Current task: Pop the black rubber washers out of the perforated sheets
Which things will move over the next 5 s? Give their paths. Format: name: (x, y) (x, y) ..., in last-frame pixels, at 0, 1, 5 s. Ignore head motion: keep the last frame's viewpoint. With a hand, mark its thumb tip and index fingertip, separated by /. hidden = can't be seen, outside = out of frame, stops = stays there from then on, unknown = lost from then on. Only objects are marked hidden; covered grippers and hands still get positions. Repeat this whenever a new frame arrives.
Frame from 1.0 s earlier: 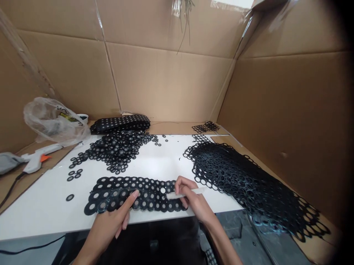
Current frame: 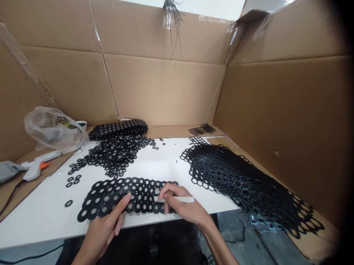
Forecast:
black perforated rubber washer sheet: (131, 195) (139, 192) (126, 196)
white craft knife: (174, 199) (179, 195) (181, 198)
left hand: (129, 197)/(111, 227) (156, 192)/(143, 228) (157, 195)/(144, 217)
right hand: (164, 195)/(160, 200) (174, 190)/(170, 195) (176, 189)/(173, 196)

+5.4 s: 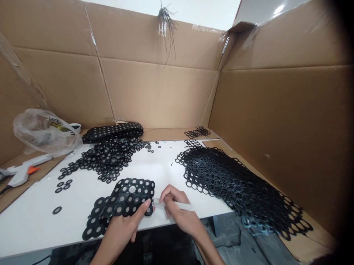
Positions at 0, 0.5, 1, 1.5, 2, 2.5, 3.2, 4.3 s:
black perforated rubber washer sheet: (119, 199) (127, 202) (135, 205) (148, 206) (148, 209) (147, 205) (149, 204) (141, 206)
white craft knife: (173, 205) (181, 193) (193, 196) (202, 190) (141, 210) (129, 212) (129, 216) (143, 214)
right hand: (164, 197)/(160, 204) (172, 182)/(164, 188) (175, 192)/(187, 195) (187, 183)/(194, 189) (130, 196)/(129, 212) (125, 213)/(118, 217) (124, 213)/(118, 218) (136, 212)/(130, 218)

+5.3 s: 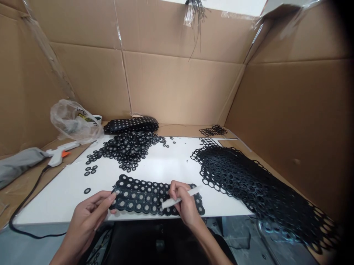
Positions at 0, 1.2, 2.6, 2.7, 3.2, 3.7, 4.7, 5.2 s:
black perforated rubber washer sheet: (157, 197) (150, 199) (154, 192) (153, 191) (152, 192) (152, 193) stops
white craft knife: (180, 197) (188, 194) (178, 206) (179, 203) (181, 200) (189, 199) (194, 198) (202, 195)
left hand: (117, 197)/(117, 198) (114, 198)/(114, 196) (156, 203)/(148, 226) (156, 201)/(150, 220) (163, 199)/(157, 220) (167, 200)/(159, 221) (165, 199)/(155, 224) (163, 198)/(155, 217)
right hand: (174, 190)/(176, 201) (182, 186)/(182, 200) (170, 202)/(166, 212) (172, 200)/(168, 210) (178, 195)/(174, 206) (181, 192)/(180, 205) (186, 191)/(187, 205) (194, 186)/(195, 201)

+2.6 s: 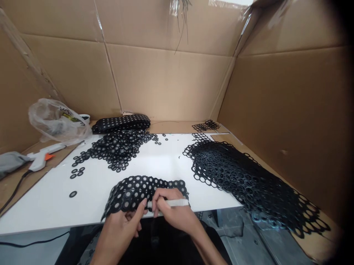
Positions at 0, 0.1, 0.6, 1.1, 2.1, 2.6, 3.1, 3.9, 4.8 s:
black perforated rubber washer sheet: (144, 191) (143, 190) (141, 191) (142, 192) (142, 191) (144, 190) (141, 189) (142, 188) (137, 187)
white craft knife: (168, 203) (168, 201) (170, 198) (178, 195) (183, 194) (191, 191) (185, 194) (188, 193) (185, 188)
left hand: (146, 202)/(138, 226) (146, 200)/(140, 219) (152, 197)/(147, 219) (156, 198)/(149, 219) (154, 197)/(145, 223) (152, 196)/(146, 216) (167, 197)/(158, 218) (162, 193)/(158, 210) (166, 187)/(162, 207)
right hand: (159, 200)/(155, 211) (161, 198)/(156, 208) (166, 193)/(163, 204) (170, 190)/(169, 203) (175, 188)/(176, 202) (183, 182)/(184, 198) (177, 188)/(178, 203) (181, 188)/(179, 200) (179, 183)/(178, 194)

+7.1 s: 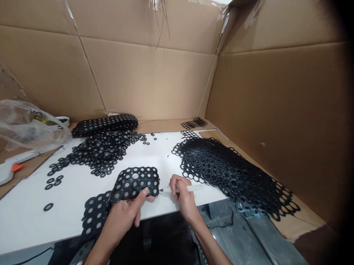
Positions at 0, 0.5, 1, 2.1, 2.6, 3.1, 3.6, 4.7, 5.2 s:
black perforated rubber washer sheet: (118, 191) (119, 191) (122, 191) hidden (129, 195) (151, 194) (148, 192) (147, 199) (147, 200)
white craft knife: (180, 189) (180, 189) (178, 191) (179, 184) (191, 191) (207, 190) (170, 177) (135, 181) (139, 178)
black rubber washer: hidden hidden hidden hidden hidden hidden hidden (103, 182) (98, 176)
left hand: (149, 189)/(142, 216) (148, 188)/(141, 217) (156, 189)/(151, 204) unknown
right hand: (173, 183)/(173, 195) (173, 183)/(172, 196) (170, 185)/(170, 197) (176, 176)/(172, 183) (165, 179)/(180, 184) (184, 183)/(194, 184) (154, 174)/(163, 173) (112, 192)/(126, 182) (121, 191)/(129, 180)

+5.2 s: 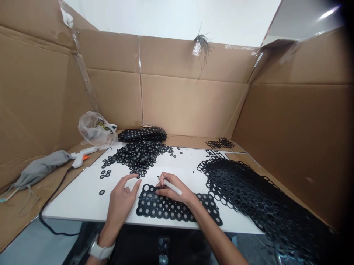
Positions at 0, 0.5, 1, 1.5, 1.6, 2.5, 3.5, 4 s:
white craft knife: (170, 185) (168, 194) (168, 193) (169, 191) (170, 190) (181, 192) (184, 198) (186, 208)
left hand: (141, 181)/(138, 177) (146, 185)/(146, 190) (144, 183)/(148, 187) (144, 186)/(142, 183) (149, 193)/(148, 189) (134, 179)/(136, 179) (138, 175)/(138, 174) (163, 195)/(163, 191)
right hand: (156, 193)/(162, 186) (149, 194)/(160, 190) (148, 191)/(159, 189) (154, 194)/(160, 188) (155, 193)/(162, 187) (161, 194)/(173, 189) (167, 195)/(175, 193) (170, 197)/(176, 202)

